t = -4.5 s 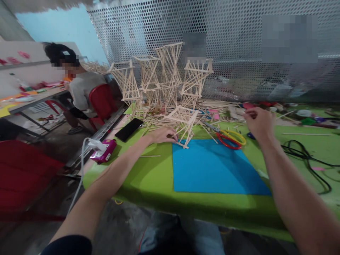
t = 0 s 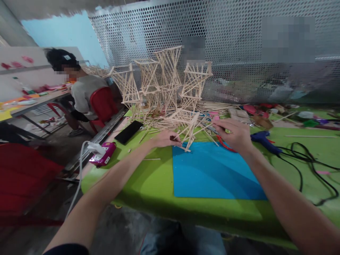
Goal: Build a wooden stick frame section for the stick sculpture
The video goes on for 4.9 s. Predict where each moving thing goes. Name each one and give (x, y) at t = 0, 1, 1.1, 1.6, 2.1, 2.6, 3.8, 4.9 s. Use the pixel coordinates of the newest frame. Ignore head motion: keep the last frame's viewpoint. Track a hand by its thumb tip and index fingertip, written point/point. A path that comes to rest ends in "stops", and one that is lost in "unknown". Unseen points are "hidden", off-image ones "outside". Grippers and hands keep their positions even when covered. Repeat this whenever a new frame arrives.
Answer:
small wooden stick frame section: hidden (185, 126) (185, 125) (185, 126) (183, 125) (167, 113) (159, 111) (159, 111)
thin wooden stick: (199, 131) (200, 131) (204, 129) (198, 131) (195, 149) (192, 155) (191, 141) (169, 134)
right hand: (215, 127)/(210, 124) (218, 123)/(213, 122) (221, 120)/(217, 119) (209, 129)/(206, 124) (207, 130)/(205, 130) (202, 156)/(203, 155) (194, 148)/(191, 149) (228, 140)/(236, 142)

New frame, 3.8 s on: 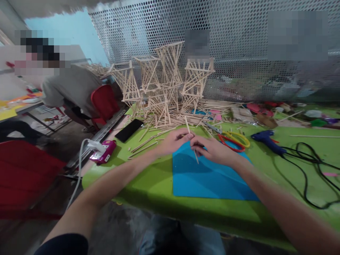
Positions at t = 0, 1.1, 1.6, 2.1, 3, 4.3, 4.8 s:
thin wooden stick: (192, 140) (169, 132) (170, 127) (173, 133) (187, 152) (189, 137) (201, 128)
scissors with red and yellow handles: (225, 137) (226, 136) (212, 126) (198, 138) (207, 132) (236, 142) (236, 142)
left hand: (193, 135)/(195, 138) (176, 122)/(180, 127) (176, 122)/(183, 123) (182, 128)/(187, 133) (197, 158)/(199, 161) (185, 126)/(184, 127) (149, 105)/(144, 109)
right hand: (194, 147)/(191, 148) (230, 139)/(238, 142) (209, 134)/(214, 137) (198, 147)/(194, 145) (197, 136)/(211, 143) (190, 143)/(189, 147) (200, 135)/(200, 131)

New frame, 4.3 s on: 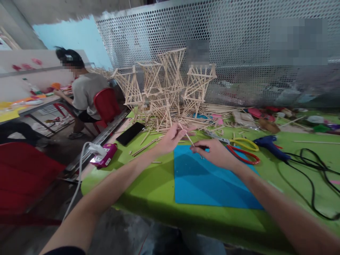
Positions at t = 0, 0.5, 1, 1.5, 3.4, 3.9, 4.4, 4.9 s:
small wooden stick frame section: (161, 113) (161, 113) (165, 114) (167, 119) (198, 133) stops
thin wooden stick: (191, 142) (203, 132) (206, 133) (210, 130) (202, 137) (200, 136) stops
left hand: (188, 130)/(186, 131) (151, 109)/(146, 112) (157, 108)/(154, 111) (156, 107)/(155, 109) (186, 150)/(186, 144) (189, 151)/(188, 149) (187, 151)/(185, 149) (186, 149)/(186, 149)
right hand: (192, 148)/(190, 151) (202, 139)/(202, 136) (204, 136)/(205, 137) (204, 133)/(209, 130) (201, 135)/(202, 139) (197, 137)/(198, 143) (206, 130)/(204, 135) (207, 129)/(206, 132)

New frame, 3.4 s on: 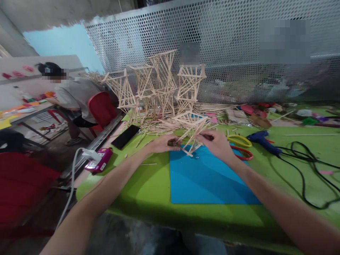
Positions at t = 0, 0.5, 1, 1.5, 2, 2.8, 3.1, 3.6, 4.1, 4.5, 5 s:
small wooden stick frame section: (191, 132) (191, 132) (191, 133) (190, 133) (191, 132) (183, 128) (175, 122) (170, 116) (163, 120) stops
thin wooden stick: (195, 136) (195, 135) (194, 135) (195, 133) (195, 133) (212, 133) (201, 134) (200, 135) (199, 136) (189, 138) (178, 141)
left hand: (181, 150)/(181, 145) (184, 151)/(184, 149) (183, 151)/(181, 149) (181, 150)/(182, 149) (181, 150)/(181, 149) (175, 142)/(174, 143) (168, 133)/(167, 134) (161, 122)/(158, 125) (161, 127)/(158, 124) (166, 134)/(163, 139) (186, 141)/(187, 146)
right hand: (195, 135)/(196, 139) (191, 137)/(192, 142) (198, 129)/(198, 134) (200, 128)/(199, 132) (199, 129)/(198, 133) (222, 116)/(222, 122) (213, 122)/(214, 125) (208, 127)/(208, 128) (204, 128)/(204, 131) (202, 130)/(200, 132) (215, 136)/(213, 133)

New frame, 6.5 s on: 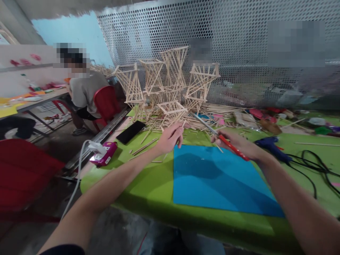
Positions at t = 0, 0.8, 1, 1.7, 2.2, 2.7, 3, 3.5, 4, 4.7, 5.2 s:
thin wooden stick: (176, 131) (180, 135) (180, 134) (180, 133) (179, 134) (179, 138) (180, 138) (180, 136) (180, 133) (178, 140) (180, 139)
scissors with red and yellow handles: (219, 136) (209, 142) (210, 144) (209, 144) (208, 142) (209, 144) (209, 144) (210, 145) (210, 142) (207, 144) (208, 145)
left hand: (184, 128)/(191, 127) (188, 133)/(194, 135) (188, 134)/(193, 136) (187, 133)/(191, 137) (187, 134)/(190, 137) (188, 139)/(182, 143) (188, 139)/(183, 143) (188, 138)/(190, 140) (186, 134)/(190, 137) (190, 138)/(186, 147) (190, 136)/(189, 144)
right hand: (212, 143)/(218, 143) (200, 150)/(209, 152) (199, 148)/(212, 154) (197, 150)/(215, 155) (199, 149)/(206, 145) (199, 151)/(205, 142) (199, 151)/(205, 144) (202, 147)/(213, 152) (198, 147)/(213, 151) (197, 152)/(208, 146) (204, 149)/(211, 150)

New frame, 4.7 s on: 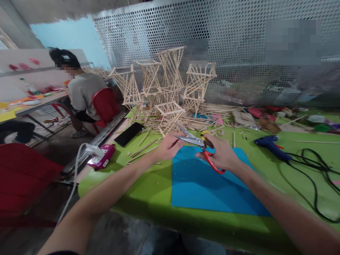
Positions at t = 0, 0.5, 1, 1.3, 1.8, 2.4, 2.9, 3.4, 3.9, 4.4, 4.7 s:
thin wooden stick: (176, 142) (177, 140) (177, 138) (178, 138) (178, 141) (178, 140) (175, 136) (177, 134) (190, 147) (207, 136) (208, 135)
scissors with red and yellow handles: (204, 145) (205, 146) (204, 146) (206, 147) (205, 146) (206, 147) (218, 134) (230, 139) (240, 143) stops
left hand: (187, 139)/(184, 148) (187, 137)/(188, 145) (188, 133)/(187, 142) (188, 133)/(187, 142) (190, 137)/(186, 145) (190, 137)/(188, 146) (184, 132)/(188, 135) (185, 132)/(184, 140) (191, 135)/(195, 134) (162, 121)/(161, 118) (164, 125)/(166, 127)
right hand: (195, 153)/(206, 147) (203, 149)/(210, 150) (206, 152)/(209, 153) (208, 152)/(211, 154) (199, 151)/(207, 148) (203, 150)/(206, 149) (212, 137)/(223, 140) (232, 139)/(243, 136) (188, 149)/(187, 154) (206, 134)/(204, 138) (207, 132)/(208, 130)

